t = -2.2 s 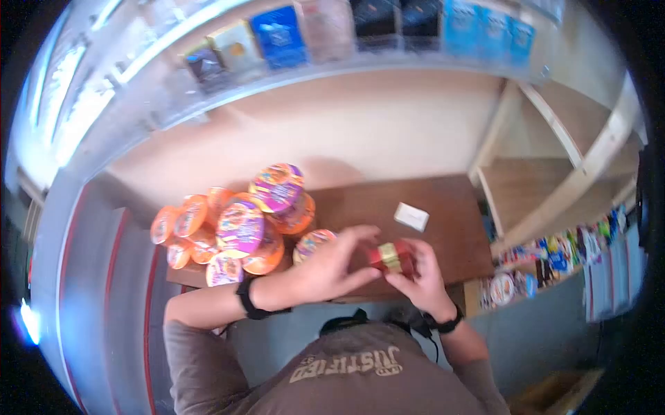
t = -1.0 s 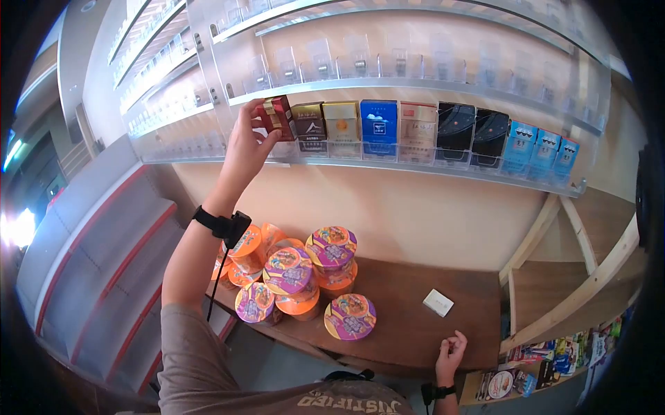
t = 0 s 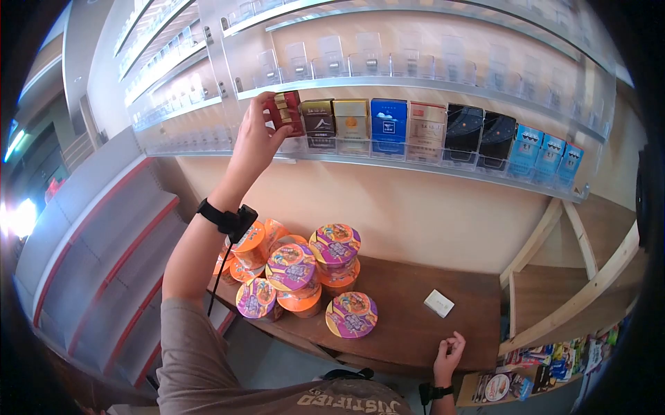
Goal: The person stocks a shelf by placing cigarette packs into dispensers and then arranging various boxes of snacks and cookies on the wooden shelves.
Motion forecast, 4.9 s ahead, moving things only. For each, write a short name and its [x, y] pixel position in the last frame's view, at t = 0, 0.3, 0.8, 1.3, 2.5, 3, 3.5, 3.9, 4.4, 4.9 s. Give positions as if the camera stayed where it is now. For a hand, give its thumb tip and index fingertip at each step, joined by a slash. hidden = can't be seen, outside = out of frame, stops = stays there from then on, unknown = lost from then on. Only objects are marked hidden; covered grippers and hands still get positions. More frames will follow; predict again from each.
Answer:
white cigarette pack: [439, 303] [439, 303] [439, 303] [439, 303] [399, 320] [323, 167] [273, 113] [271, 114] [274, 115] [277, 118]
left hand: [286, 126]/[270, 95] [285, 129]/[274, 96] [285, 128]/[277, 101] [283, 124]/[287, 95] [358, 331]/[382, 318] [281, 190]/[275, 163] [250, 120]/[244, 101] [256, 133]/[247, 102] stops
right hand: [444, 342]/[454, 333] [443, 343]/[454, 333] [444, 343]/[455, 333] [444, 342]/[454, 334] [394, 331]/[406, 319] [427, 337]/[441, 325] [431, 344]/[443, 336] stops

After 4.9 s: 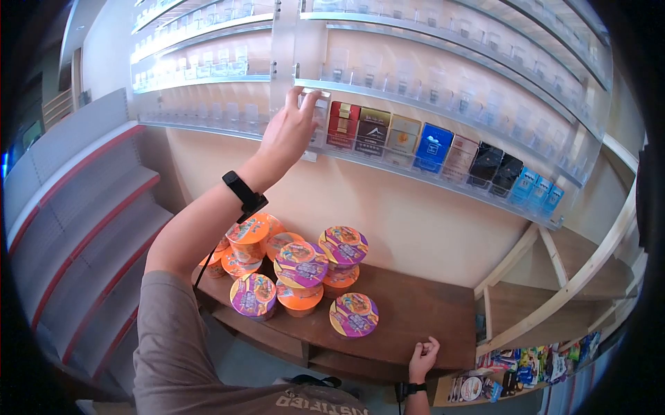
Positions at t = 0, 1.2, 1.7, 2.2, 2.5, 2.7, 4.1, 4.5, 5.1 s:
left hand: [312, 123]/[315, 95] [313, 124]/[322, 99] [317, 129]/[319, 96] [293, 115]/[310, 96] [301, 111]/[316, 96] [303, 113]/[316, 100] [274, 392]/[271, 390] [308, 404]/[305, 407] outside
right hand: [420, 344]/[429, 338] [420, 345]/[428, 339] [419, 345]/[428, 339] [419, 345]/[429, 339] [420, 344]/[428, 339] [419, 344]/[428, 339] [413, 383]/[414, 383] outside outside

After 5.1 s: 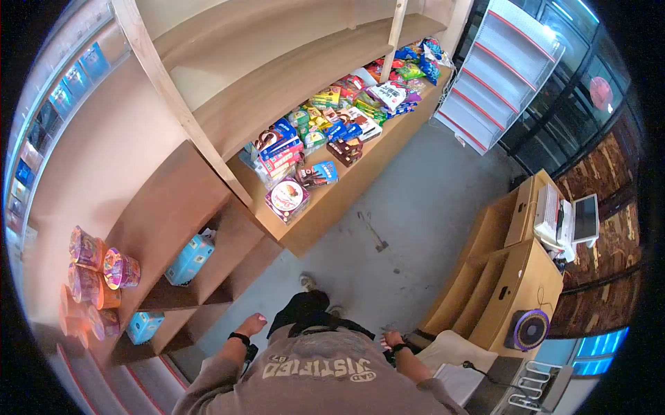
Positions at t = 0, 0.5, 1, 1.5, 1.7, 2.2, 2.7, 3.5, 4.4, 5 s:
left hand: [267, 320]/[264, 319] [287, 284]/[286, 286] [274, 273]/[272, 274] [318, 318]/[319, 320] [322, 315]/[321, 318] [333, 315]/[333, 318] [335, 316]/[334, 319] [319, 301]/[314, 303] [272, 152]/[263, 151] [272, 150]/[265, 154]
right hand: [382, 332]/[377, 337] [400, 301]/[397, 303] [391, 243]/[391, 247] [387, 228]/[386, 231] [386, 229]/[388, 233] [385, 226]/[387, 229] [397, 229]/[397, 232] [350, 199]/[348, 200] [290, 129]/[294, 136] [297, 134]/[300, 139]

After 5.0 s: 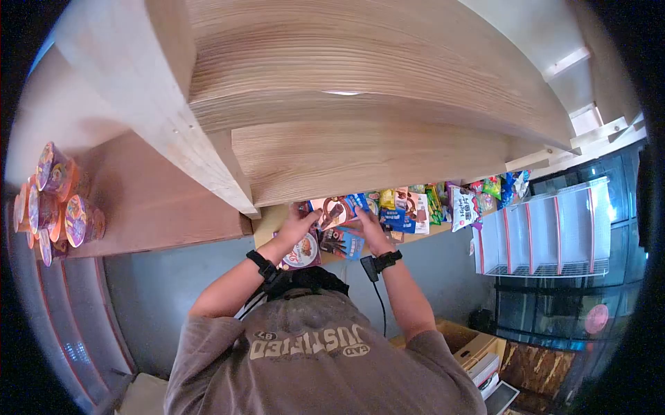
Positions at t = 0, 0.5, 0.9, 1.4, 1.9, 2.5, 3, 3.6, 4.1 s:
blue and brown Oreo wafer roll box: [339, 210] [342, 207] [372, 214] [355, 225] [389, 244] hidden outside outside outside
blue and pink Oreo wafer roll box: hidden hidden [331, 207] [333, 206] [379, 219] hidden outside hidden hidden
left hand: [320, 210]/[309, 197] [318, 206]/[310, 199] [315, 210]/[302, 205] [321, 222]/[316, 209] [365, 259]/[366, 227] [374, 272]/[383, 250] [320, 275]/[326, 256] [300, 264]/[306, 250] [302, 262]/[307, 251]
right hand: [357, 208]/[355, 206] [358, 202]/[358, 198] [388, 214]/[383, 208] [378, 227]/[370, 219] [399, 239]/[396, 221] unknown

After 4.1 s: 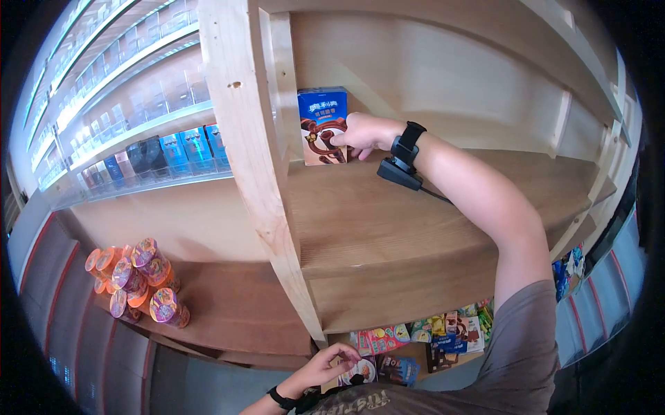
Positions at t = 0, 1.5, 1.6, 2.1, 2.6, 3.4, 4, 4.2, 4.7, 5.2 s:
left hand: [352, 363]/[356, 356] [314, 291]/[304, 282] [308, 294]/[301, 285] [308, 295]/[305, 288] [307, 295]/[303, 288] [310, 294]/[306, 287] [311, 292]/[308, 290] stops
right hand: [330, 142]/[338, 140] [528, 220]/[518, 207] [529, 219]/[519, 207] [527, 216]/[523, 205] [527, 218]/[521, 206] [529, 221]/[520, 207] [488, 314]/[485, 322] [440, 359]/[440, 364] outside [421, 398]/[421, 403]

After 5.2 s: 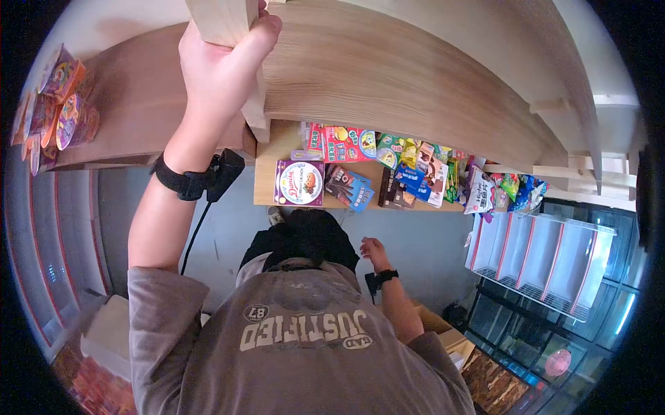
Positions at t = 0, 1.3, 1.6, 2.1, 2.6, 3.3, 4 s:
light blue LiLa biscuit stick box: [349, 189] [349, 184] [363, 200] [615, 268] hidden hidden hidden
light blue LiLa biscuit stick box: [359, 177] [353, 175] [368, 190] [630, 239] hidden hidden hidden
left hand: [262, 22]/[263, 19] [273, 28]/[258, 18] [274, 29]/[259, 17] [272, 33]/[257, 18] [270, 32]/[260, 19] stops
right hand: [365, 237]/[362, 242] [356, 188]/[353, 188] [372, 202]/[367, 193] [608, 293]/[629, 226] unknown

